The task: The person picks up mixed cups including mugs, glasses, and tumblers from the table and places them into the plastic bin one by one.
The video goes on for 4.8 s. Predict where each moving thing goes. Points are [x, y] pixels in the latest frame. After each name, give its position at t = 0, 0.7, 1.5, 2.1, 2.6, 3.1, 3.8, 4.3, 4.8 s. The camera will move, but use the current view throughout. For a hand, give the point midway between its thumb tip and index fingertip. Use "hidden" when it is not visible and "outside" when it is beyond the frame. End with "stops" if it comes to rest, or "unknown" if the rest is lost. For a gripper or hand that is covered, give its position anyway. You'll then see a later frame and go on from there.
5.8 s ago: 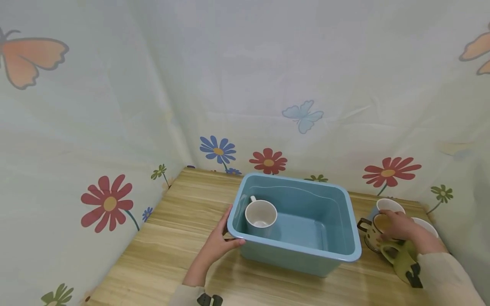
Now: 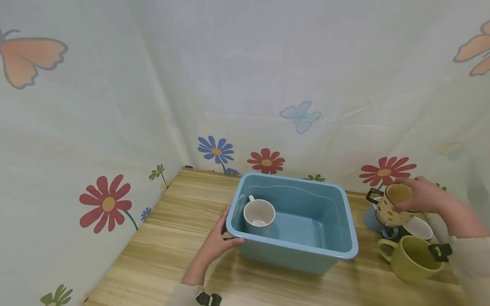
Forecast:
cream spotted mug with brown handle: [395, 206] [392, 197] [376, 188] [365, 186] [352, 186] [341, 188] [328, 195] [314, 204] [302, 215]
right hand: [388, 194] [383, 186] [367, 178] [356, 177] [342, 176] [330, 179] [316, 187] [302, 195] [289, 208]

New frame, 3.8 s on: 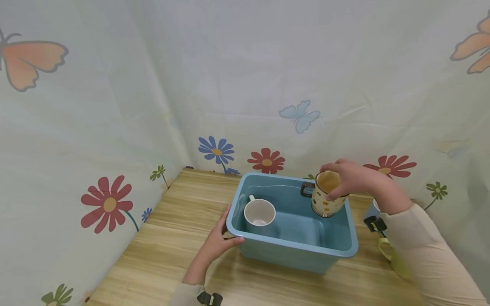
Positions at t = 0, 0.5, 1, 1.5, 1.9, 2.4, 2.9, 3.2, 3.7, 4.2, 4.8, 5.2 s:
cream spotted mug with brown handle: [328, 194] [314, 203] [302, 214] [292, 219] [285, 221] [281, 221] [280, 222] [279, 223] [277, 225] stops
right hand: [315, 186] [302, 194] [289, 206] [280, 214] [273, 217] [268, 219] [267, 220] [267, 221] [266, 224] stops

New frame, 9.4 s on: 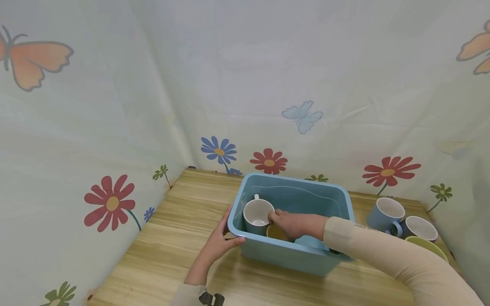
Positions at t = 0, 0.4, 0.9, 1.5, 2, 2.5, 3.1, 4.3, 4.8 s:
right hand: [271, 231] [271, 231] [271, 231] [269, 221] [269, 215] [274, 206] [284, 199] [319, 201] [337, 208]

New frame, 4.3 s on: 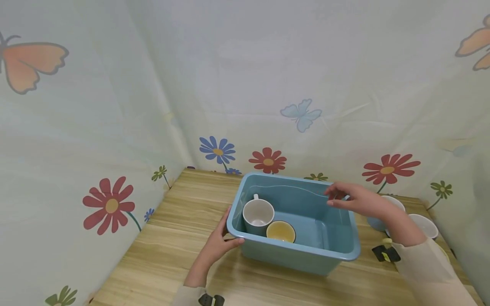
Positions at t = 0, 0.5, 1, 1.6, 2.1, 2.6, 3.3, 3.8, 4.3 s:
right hand: [318, 201] [336, 207] [350, 216] [362, 224] [373, 231] [387, 240] [404, 245] [414, 247] [415, 245]

